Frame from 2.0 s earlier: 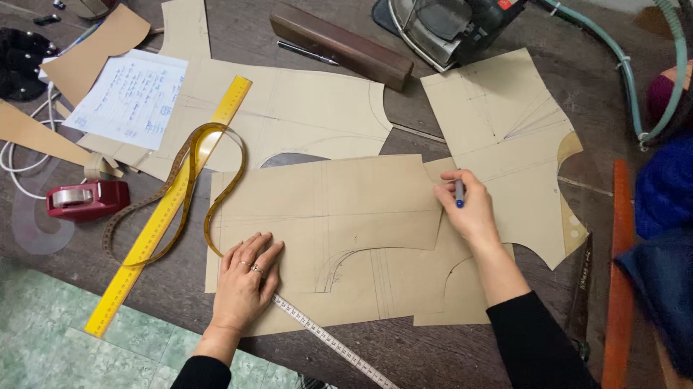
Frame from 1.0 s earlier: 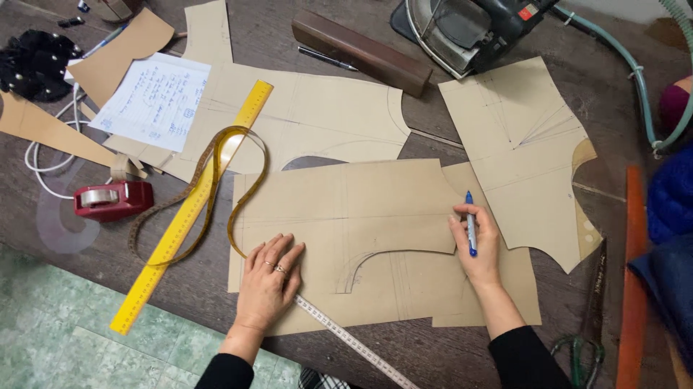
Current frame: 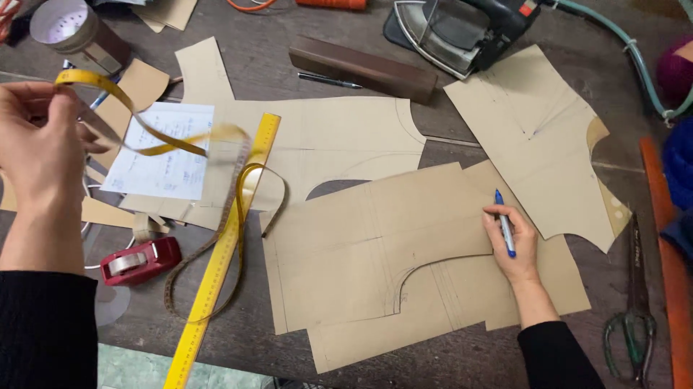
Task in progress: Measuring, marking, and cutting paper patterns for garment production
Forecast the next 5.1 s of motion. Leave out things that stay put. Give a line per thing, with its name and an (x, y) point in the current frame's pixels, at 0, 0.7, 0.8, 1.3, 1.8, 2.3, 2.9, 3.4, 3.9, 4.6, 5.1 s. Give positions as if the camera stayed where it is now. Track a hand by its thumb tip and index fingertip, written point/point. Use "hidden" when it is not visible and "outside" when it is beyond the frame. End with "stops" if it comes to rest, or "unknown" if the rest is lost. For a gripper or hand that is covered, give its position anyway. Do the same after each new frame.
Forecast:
yellow and white measuring tape: (222, 135) (210, 182) stops
blue and silver pen: (505, 224) (508, 220) (506, 220) (521, 214) (640, 66) (545, 136) (553, 148) (483, 187) (423, 221) (415, 226) (414, 224)
brown paper bodice pattern piece: (379, 239) (380, 237) (378, 237) (386, 237) (355, 103) (361, 143) (411, 121) (406, 126) (402, 130) stops
left hand: (64, 95)/(54, 90) (259, 271)/(254, 260) (259, 270)/(255, 260) (276, 275)/(275, 267) (214, 189)/(219, 161) (275, 212)/(279, 201) (335, 164)/(330, 169) (339, 160)/(331, 168) (329, 167)/(327, 163) stops
right hand: (487, 218)/(487, 213) (486, 219)/(487, 208) (485, 218)/(487, 208) (497, 210)/(500, 200) (596, 45)/(613, 29) (520, 128)/(520, 118) (532, 136)/(537, 126) (470, 178)/(463, 169) (408, 219)/(407, 202) (400, 225)/(399, 207) (399, 223)/(398, 206)

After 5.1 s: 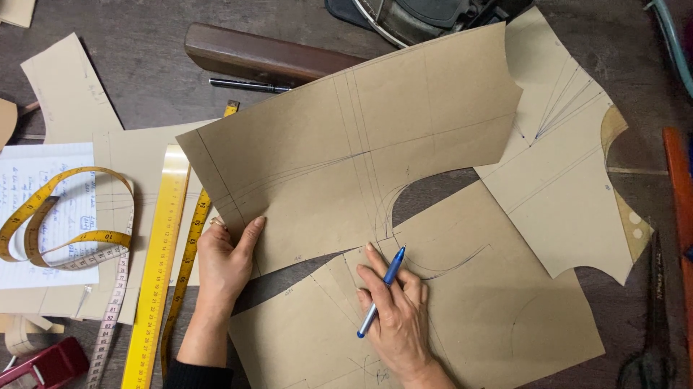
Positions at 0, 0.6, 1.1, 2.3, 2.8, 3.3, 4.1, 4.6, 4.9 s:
blue and silver pen: (381, 292) (379, 289) (380, 288) (377, 290) (376, 288) (386, 293) (516, 289) (537, 291) (537, 291)
brown paper bodice pattern piece: (360, 155) (358, 157) (356, 156) (355, 154) (353, 152) (354, 154) (285, 293) (264, 319) (321, 317)
left hand: (260, 221)/(257, 210) (255, 229)/(254, 224) (256, 227)/(254, 218) (255, 227)/(252, 215) (255, 226)/(256, 221) (254, 225)/(254, 215) (223, 363)/(222, 343) outside/(246, 366) outside
right hand: (362, 289)/(358, 268) (360, 290)/(358, 268) (359, 288)/(358, 267) (355, 289)/(354, 270) (355, 287)/(353, 267) (368, 294)/(359, 273) (515, 317)/(499, 301) (461, 348)/(458, 316) (403, 369)/(406, 329)

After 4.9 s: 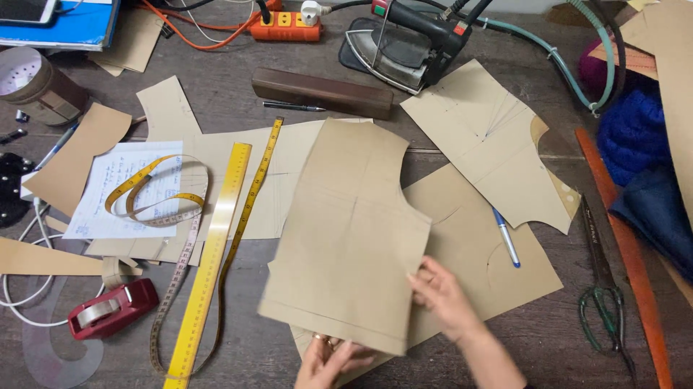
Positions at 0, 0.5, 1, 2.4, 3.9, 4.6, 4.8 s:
yellow and white measuring tape: (193, 199) (193, 199) (193, 199) (187, 223) (177, 247) (340, 170) (384, 181)
brown paper bodice pattern piece: (349, 229) (382, 309) (369, 294) (354, 253) stops
left hand: (351, 348)/(350, 333) (242, 274)/(253, 275) (264, 317)/(261, 325) (240, 249)/(239, 248) (169, 224)/(164, 218) (138, 288)/(144, 265) (276, 264)/(278, 259)
right hand: (407, 278)/(408, 262) (446, 255)/(437, 252) (405, 219)/(404, 220) (279, 198)/(272, 200) (294, 218)/(284, 228) (512, 154)/(508, 143) (498, 164)/(498, 145)

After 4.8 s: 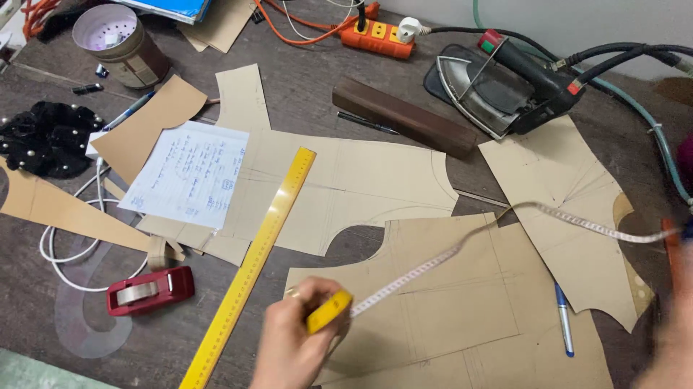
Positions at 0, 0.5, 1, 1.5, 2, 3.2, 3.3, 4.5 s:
yellow and white measuring tape: (466, 242) (468, 240) (483, 235) (486, 235) (460, 247) (427, 234) (430, 237) (450, 250)
left hand: (339, 308)/(342, 304) (339, 288)/(338, 290) (362, 346)/(362, 335) (464, 372)/(468, 347) (353, 338)/(352, 330) (288, 276)/(295, 265) stops
right hand: (586, 248)/(593, 229) (365, 316)/(355, 295) (437, 293)/(423, 289) (618, 182)/(609, 168) (384, 340)/(359, 328) (319, 270)/(317, 264) (320, 269)/(319, 265) (326, 270)/(324, 270)

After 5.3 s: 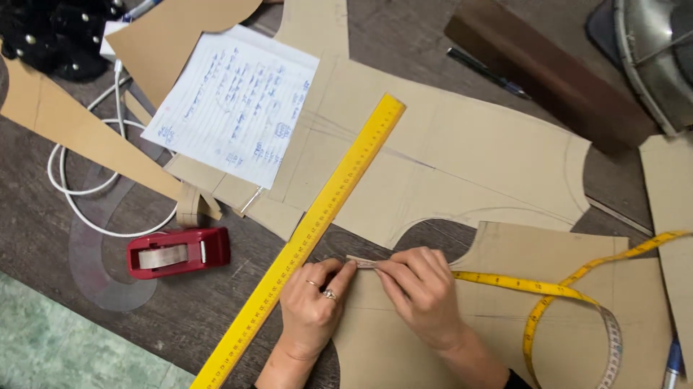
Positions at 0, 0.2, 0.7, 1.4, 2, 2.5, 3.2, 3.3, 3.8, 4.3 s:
yellow and white measuring tape: (558, 290) (543, 284) (532, 282) (529, 280) (531, 281) (539, 282) (547, 278) stops
left hand: (342, 267)/(354, 260) (340, 268)/(350, 258) (338, 267)/(349, 256) (340, 268)/(349, 256) (340, 267)/(347, 255) (342, 266)/(349, 254) (341, 264)/(352, 252) (343, 265)/(352, 252) (344, 265)/(353, 253) (366, 269)/(374, 253)
right hand: (379, 268)/(381, 267) (379, 268)/(379, 267) (378, 268)/(379, 269) (378, 268)/(380, 269) (378, 267)/(379, 268) (382, 266)/(382, 267) (391, 264)/(392, 264) stops

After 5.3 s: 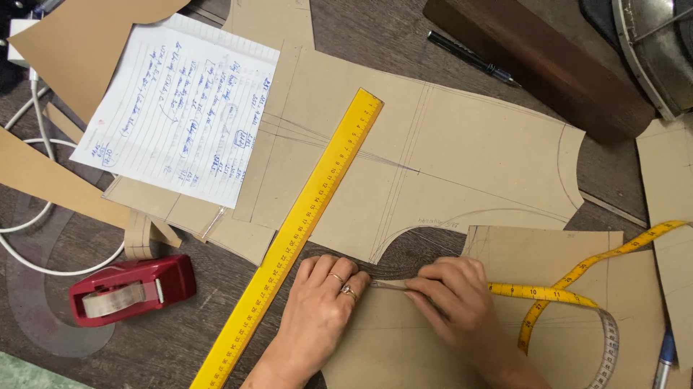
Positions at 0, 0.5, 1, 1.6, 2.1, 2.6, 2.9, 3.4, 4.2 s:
left hand: (361, 286)/(366, 273) (360, 287)/(366, 271) (361, 288)/(367, 271) (374, 290)/(378, 274) (394, 288)/(395, 274) (393, 288)/(397, 273) (393, 288)/(396, 272) (395, 287)/(397, 272) (422, 280)/(423, 271)
right hand: (408, 290)/(410, 285) (412, 285)/(411, 282) (412, 284)/(411, 281) (412, 283)/(411, 283) (414, 283)/(411, 281) (445, 279)/(445, 277) stops

